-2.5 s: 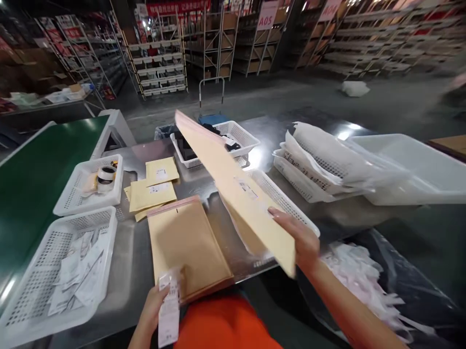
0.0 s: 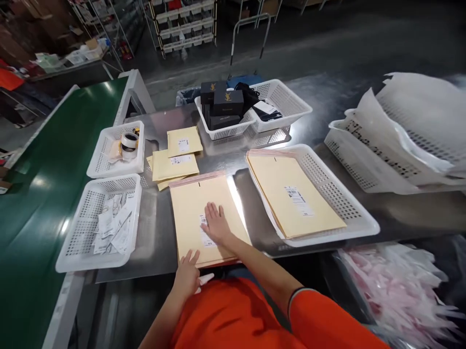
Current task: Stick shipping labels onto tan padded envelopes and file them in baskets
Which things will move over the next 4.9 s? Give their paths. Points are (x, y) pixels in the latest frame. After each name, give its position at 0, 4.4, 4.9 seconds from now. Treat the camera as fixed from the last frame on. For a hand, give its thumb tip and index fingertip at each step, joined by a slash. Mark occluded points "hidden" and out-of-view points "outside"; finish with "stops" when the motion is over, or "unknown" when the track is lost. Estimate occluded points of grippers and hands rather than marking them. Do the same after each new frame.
strip of shipping labels on pink backing: hidden (304, 191) (223, 241)
left hand: (196, 282)/(200, 285) (238, 236)/(246, 232) (213, 231)/(212, 236)
right hand: (201, 231)/(203, 213) (331, 212)/(319, 206) (235, 253)/(238, 256)

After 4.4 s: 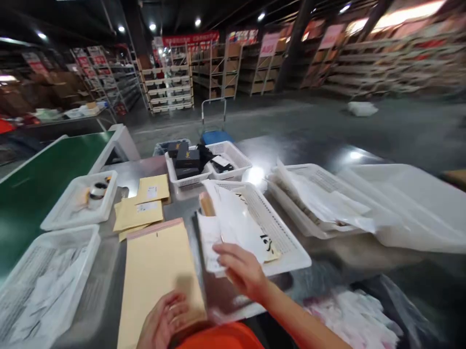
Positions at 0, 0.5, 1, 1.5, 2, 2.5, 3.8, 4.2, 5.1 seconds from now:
strip of shipping labels on pink backing: (212, 242) (152, 300) outside outside outside outside outside outside outside
left hand: (160, 293)/(176, 286) (142, 289)/(145, 294) outside outside outside outside outside unknown
right hand: (229, 261)/(220, 256) (159, 313)/(164, 318) outside (65, 343)/(87, 334) (98, 315)/(98, 315) (80, 319)/(85, 313) (109, 300)/(114, 290) (94, 305)/(87, 303) (111, 345)/outside

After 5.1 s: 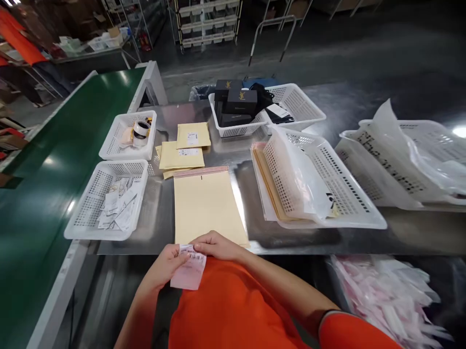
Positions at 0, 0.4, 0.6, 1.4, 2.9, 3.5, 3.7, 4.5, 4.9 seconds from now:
tan padded envelope: (208, 207) (208, 207) (208, 207) (208, 207) (315, 168) (316, 172) stops
strip of shipping labels on pink backing: (189, 269) (170, 283) (199, 265) (185, 259) (219, 228) (233, 235) (227, 248) (210, 262) (215, 264)
white shipping label: (191, 264) (215, 190) (205, 224) (209, 223) (329, 180) (326, 187) stops
left hand: (194, 254)/(199, 257) (166, 281)/(164, 294) (191, 264)/(194, 266) (189, 243)/(191, 247) (222, 210)/(213, 210) (229, 230)/(209, 209) (223, 237)/(215, 227) (206, 243)/(201, 236) (218, 241)/(212, 246)
right hand: (194, 246)/(191, 255) (224, 205)/(216, 202) (209, 237)/(204, 232) (206, 255)/(201, 236) (351, 213)/(347, 196) (237, 231)/(233, 237) (227, 233)/(235, 238) (205, 241)/(206, 241) (213, 237)/(214, 240)

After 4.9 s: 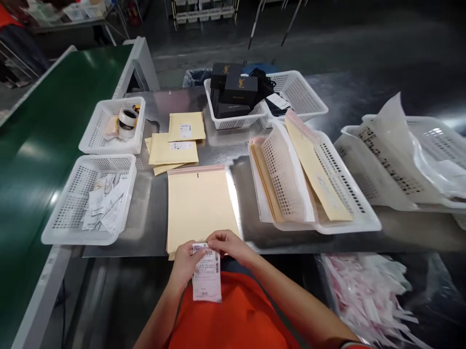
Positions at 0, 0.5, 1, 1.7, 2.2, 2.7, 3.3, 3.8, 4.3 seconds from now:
tan padded envelope: (201, 207) (201, 207) (201, 207) (201, 207) (341, 148) (315, 172) (318, 170) stops
strip of shipping labels on pink backing: (207, 274) (209, 262) (213, 265) (185, 243) (192, 249) (202, 250) (217, 250) (198, 268) (179, 309)
white shipping label: (207, 267) (204, 232) (199, 216) (202, 220) (261, 201) (326, 179) stops
white shipping label: hidden hidden (212, 262) (181, 230) (192, 236) (202, 237) (217, 240) (202, 221) (200, 221)
left hand: (210, 249)/(204, 254) (204, 242)/(206, 252) (207, 281)/(208, 284) (182, 248)/(185, 244) (191, 253)/(190, 253) unknown
right hand: (206, 244)/(207, 245) (206, 213)/(206, 216) (202, 204)/(203, 193) (193, 255)/(189, 235) (343, 212)/(339, 197) (348, 218)/(335, 204) (217, 215)/(214, 218) (202, 202)/(200, 206) (201, 207)/(204, 198)

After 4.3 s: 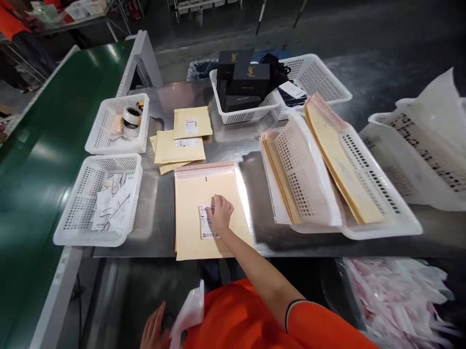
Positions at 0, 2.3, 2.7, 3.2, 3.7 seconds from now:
strip of shipping labels on pink backing: (189, 312) hidden (330, 251) (315, 259) (342, 255)
white shipping label: (209, 222) (375, 177) stops
right hand: (210, 207)/(212, 197) (457, 229)/(400, 209) (350, 245)/(336, 222) (324, 243)/(312, 242) (337, 236)/(320, 207)

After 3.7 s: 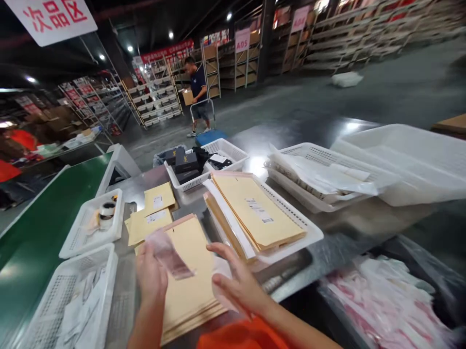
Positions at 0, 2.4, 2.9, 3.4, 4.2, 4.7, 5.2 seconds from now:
white perforated basket with printed white mailers: (324, 175) (324, 175) (324, 175) (312, 182) (273, 206) (260, 207) (260, 207)
left hand: (150, 240)/(150, 242) (244, 231)/(242, 234) (248, 223)/(243, 223) (251, 231)/(250, 235) (240, 249)/(238, 246) (221, 258)/(220, 263) (225, 268)/(222, 259)
right hand: (214, 270)/(212, 250) (354, 209)/(354, 210) unknown

